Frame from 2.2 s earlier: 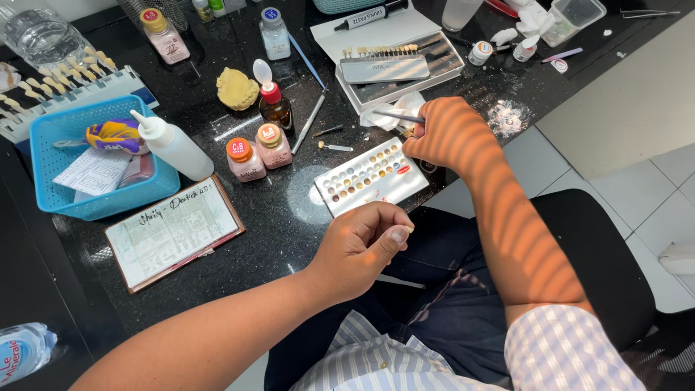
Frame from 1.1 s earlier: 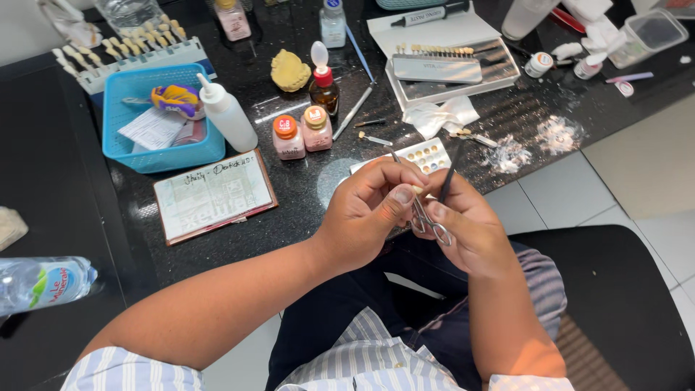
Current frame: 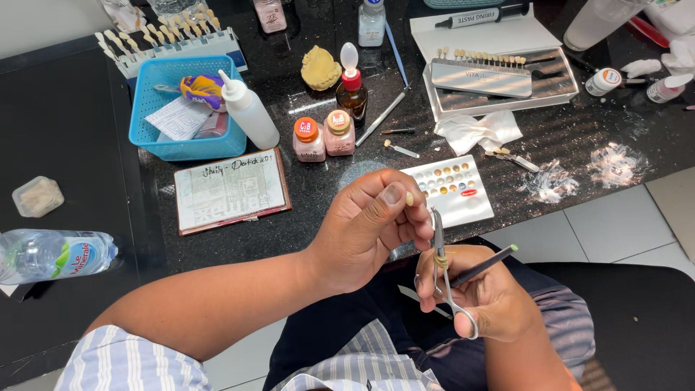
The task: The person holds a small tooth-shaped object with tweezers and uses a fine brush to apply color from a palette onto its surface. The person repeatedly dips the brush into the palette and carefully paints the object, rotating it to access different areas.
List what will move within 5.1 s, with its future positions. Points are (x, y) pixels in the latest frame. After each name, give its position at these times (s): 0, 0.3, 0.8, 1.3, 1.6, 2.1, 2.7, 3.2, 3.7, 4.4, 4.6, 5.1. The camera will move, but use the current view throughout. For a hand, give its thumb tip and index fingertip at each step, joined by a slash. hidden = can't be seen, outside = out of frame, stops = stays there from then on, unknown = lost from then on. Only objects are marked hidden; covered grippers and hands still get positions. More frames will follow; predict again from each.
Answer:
small tooth-shaped dental crown: (409, 199) (414, 204) (413, 208) (416, 215) (420, 219) (423, 218) (421, 215) (427, 192) (411, 154) (441, 175) (429, 184) (422, 186)
metal ring-handled tweezers (forceps): (441, 263) (437, 268) (430, 272) (428, 273) (429, 275) (428, 266) (430, 261) (435, 229) (411, 201) (406, 223) stops
fine dark-handled paintbrush: (469, 273) (463, 276) (458, 284) (459, 285) (462, 281) (454, 271) (457, 262) (458, 262) (483, 286) (580, 207) (575, 206) (559, 202)
left hand: (393, 188)/(409, 204) (394, 195)/(412, 209) (395, 201)/(414, 214) (396, 206)/(418, 218) (403, 214)/(421, 221) (408, 215)/(420, 222) (402, 205)/(420, 215) (439, 242)/(440, 232) (411, 203)/(420, 202) (402, 220)/(428, 231) (403, 220)/(425, 236) (399, 221)/(422, 236)
right hand: (468, 328)/(428, 292) (467, 334)/(420, 296) (457, 337)/(418, 299) (450, 335)/(415, 295) (441, 332)/(413, 290) (455, 294)/(408, 280) (446, 272)/(415, 266) (429, 258)/(430, 221) (466, 259)/(444, 252) (532, 201)/(533, 196) (532, 206)/(529, 209) (515, 203)/(510, 206)

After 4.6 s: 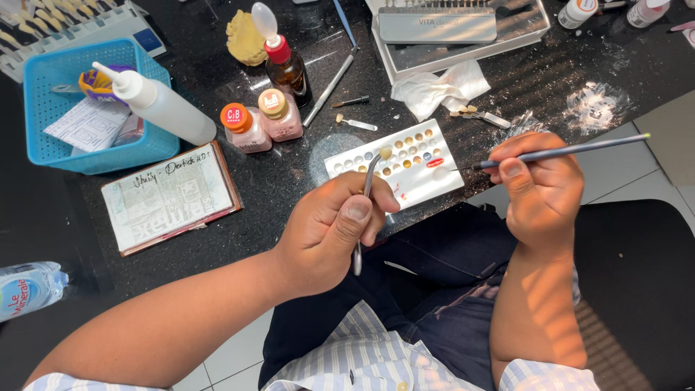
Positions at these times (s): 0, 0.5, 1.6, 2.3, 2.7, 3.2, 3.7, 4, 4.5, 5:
small tooth-shaped dental crown: (386, 154) (377, 159) (390, 161) (394, 175) (399, 176) (399, 180) (397, 178) (383, 166) (375, 159) (377, 160)
metal ring-handled tweezers (forceps): (364, 206) (360, 207) (377, 211) (374, 216) (375, 218) (374, 221) (372, 221) (368, 218) (360, 209) (359, 208)
fine dark-handled paintbrush: (554, 153) (536, 151) (522, 152) (521, 226) (515, 229) (515, 239) (515, 246) (503, 248) (484, 232) (490, 229)
left hand: (359, 202)/(390, 214) (355, 204)/(385, 214) (374, 208)/(401, 198) (375, 213)/(403, 198) (377, 214)/(405, 197) (377, 216)/(405, 200) (373, 215)/(406, 203) (365, 208)/(399, 193) (357, 202)/(388, 191) (355, 200)/(388, 188)
right hand: (508, 159)/(505, 162) (489, 158)/(485, 161) (507, 154)/(502, 158) (470, 208)/(484, 186) (464, 210)/(483, 186) (460, 215)/(484, 201) (453, 220)/(479, 198) (442, 217)/(471, 196) (416, 198)/(459, 184) (418, 193)/(449, 169)

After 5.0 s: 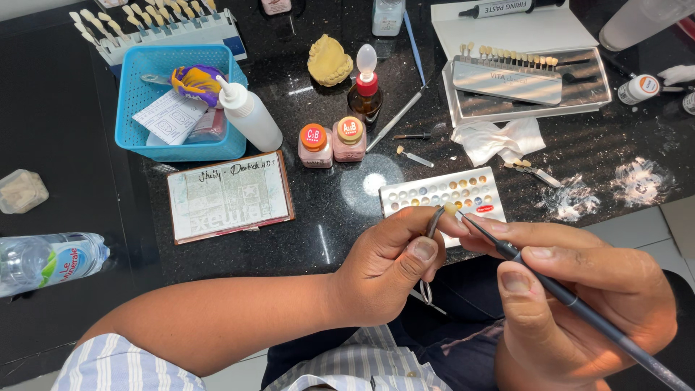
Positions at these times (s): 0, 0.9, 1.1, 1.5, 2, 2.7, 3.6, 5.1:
small tooth-shaped dental crown: (451, 210) (461, 215) (465, 216) (466, 216) (465, 217) (466, 220) (459, 208) (472, 200)
fine dark-handled paintbrush: (578, 306) (579, 302) (585, 303) (586, 306) (576, 305) (585, 304) (589, 299) (585, 292)
left hand: (427, 244)/(455, 236) (437, 241)/(461, 226) (438, 240)/(464, 227) (438, 239)/(465, 226) (438, 242)/(464, 227) (438, 244)/(463, 230) (430, 246)/(465, 240) (454, 250)/(467, 221)
right hand: (506, 257)/(540, 242) (515, 268)/(545, 254) (522, 265)/(560, 247) (530, 267)/(563, 248) (519, 271)/(545, 252) (529, 271)/(550, 258) (533, 271)/(552, 249) (542, 256)/(573, 238)

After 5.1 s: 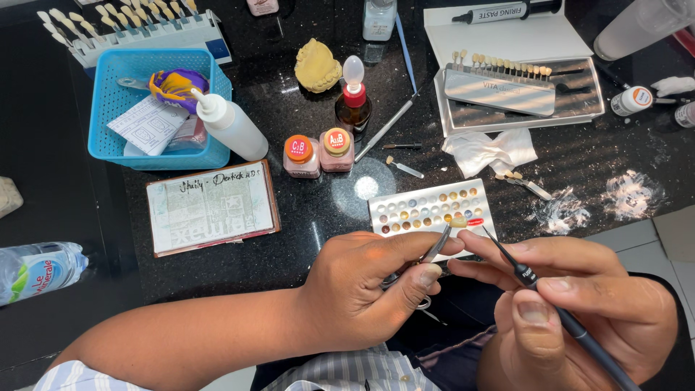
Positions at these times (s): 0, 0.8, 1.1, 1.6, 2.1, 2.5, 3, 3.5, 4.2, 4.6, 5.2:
small tooth-shaped dental crown: (458, 222) (444, 206) (447, 209) (447, 208) (449, 212) (450, 210) (450, 212) (452, 217) (453, 221) stops
metal ring-handled tweezers (forceps): (416, 265) (420, 253) (421, 253) (417, 254) (417, 252) (417, 251) (418, 252) (419, 256) stops
fine dark-handled paintbrush: (572, 326) (546, 325) (533, 318) (530, 322) (530, 320) (527, 316) (537, 320) (537, 324) (531, 326) (526, 330) (529, 334)
left hand: (438, 274)/(453, 243) (433, 257)/(462, 224) (432, 258)/(457, 222) (434, 259)/(458, 223) (433, 257)/(450, 222) (432, 255)/(448, 218) (434, 257)/(448, 226) (429, 265)/(451, 230) (433, 268)/(452, 243) (433, 266)/(448, 232) (432, 269)/(450, 234)
right hand: (529, 285)/(561, 268) (500, 284)/(534, 271) (483, 285)/(514, 264) (474, 265)/(508, 247) (482, 286)/(517, 271) (477, 280)/(508, 258) (488, 278)/(519, 261) (487, 298)/(514, 277) (485, 293)/(514, 279) (482, 294)/(508, 285) (485, 288)/(511, 285)

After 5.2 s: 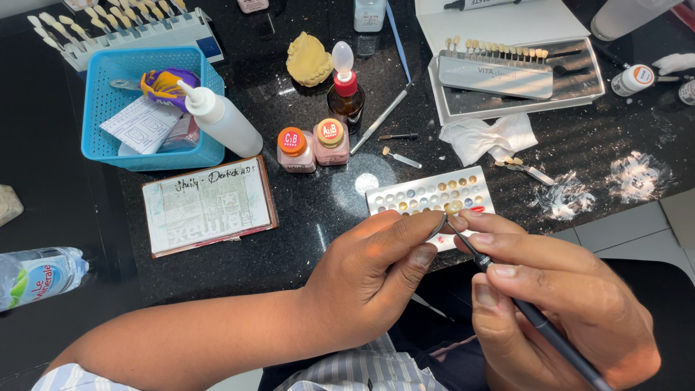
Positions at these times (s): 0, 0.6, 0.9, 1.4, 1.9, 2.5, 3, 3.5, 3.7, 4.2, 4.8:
small tooth-shaped dental crown: (453, 206) (451, 207) (456, 211) (456, 218) (446, 222) (440, 215) (443, 213) (447, 220) (449, 219) (454, 223) (457, 222)
metal ring-handled tweezers (forceps): (421, 243) (422, 244) (424, 247) (423, 259) (417, 262) (415, 254) stops
fine dark-handled paintbrush: (533, 315) (548, 311) (557, 313) (588, 314) (595, 310) (578, 320) (555, 313) (561, 318) (566, 323) (574, 321) (574, 327)
left hand: (431, 255)/(448, 219) (433, 252)/(451, 215) (436, 255)/(454, 231) (427, 266)/(457, 246) (421, 263)/(455, 255) (410, 250)/(445, 253) (410, 244)/(444, 256) (411, 250)/(448, 251) (416, 248)/(450, 252) (415, 253)/(450, 232) (418, 251)/(452, 235)
right hand: (485, 270)/(512, 265) (476, 271)/(507, 247) (505, 278)/(531, 267) (542, 282)/(563, 261) (547, 281)/(559, 250) (530, 289)/(554, 256) (500, 273)/(530, 252) (509, 281)/(534, 257) (510, 287)/(537, 263) (515, 286)/(540, 263) (516, 289)/(541, 267)

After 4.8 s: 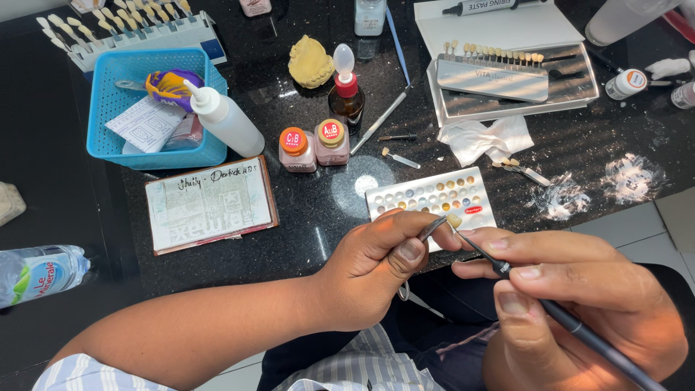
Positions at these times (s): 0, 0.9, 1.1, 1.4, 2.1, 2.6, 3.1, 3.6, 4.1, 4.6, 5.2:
small tooth-shaped dental crown: (454, 220) (439, 201) (438, 203) (440, 204) (442, 208) (439, 208) (439, 257) (442, 265) (446, 268) stops
metal ring-handled tweezers (forceps): (415, 248) (415, 273) (414, 275) (415, 275) (415, 277) (413, 276) (402, 290) (402, 296) (405, 299) stops
fine dark-handled paintbrush: (565, 318) (522, 303) (519, 304) (521, 308) (529, 311) (524, 308) (591, 313) (588, 317) (597, 320) (590, 320) (593, 314)
left hand: (416, 249)/(449, 233) (408, 241)/(428, 274) (407, 240)/(427, 277) (409, 239)/(428, 278) (409, 243)/(431, 280) (407, 243)/(428, 279) (406, 267)/(406, 312) (405, 273)/(406, 315) (404, 278)/(410, 320) stops
right hand: (509, 283)/(533, 262) (470, 267)/(492, 250) (471, 269)/(492, 252) (477, 259)/(505, 245) (487, 267)/(514, 257) (476, 271)/(502, 266) (546, 296)/(550, 279) (540, 304)/(540, 279) (550, 306)/(544, 287) (545, 306)/(541, 288) (555, 301)/(548, 279)

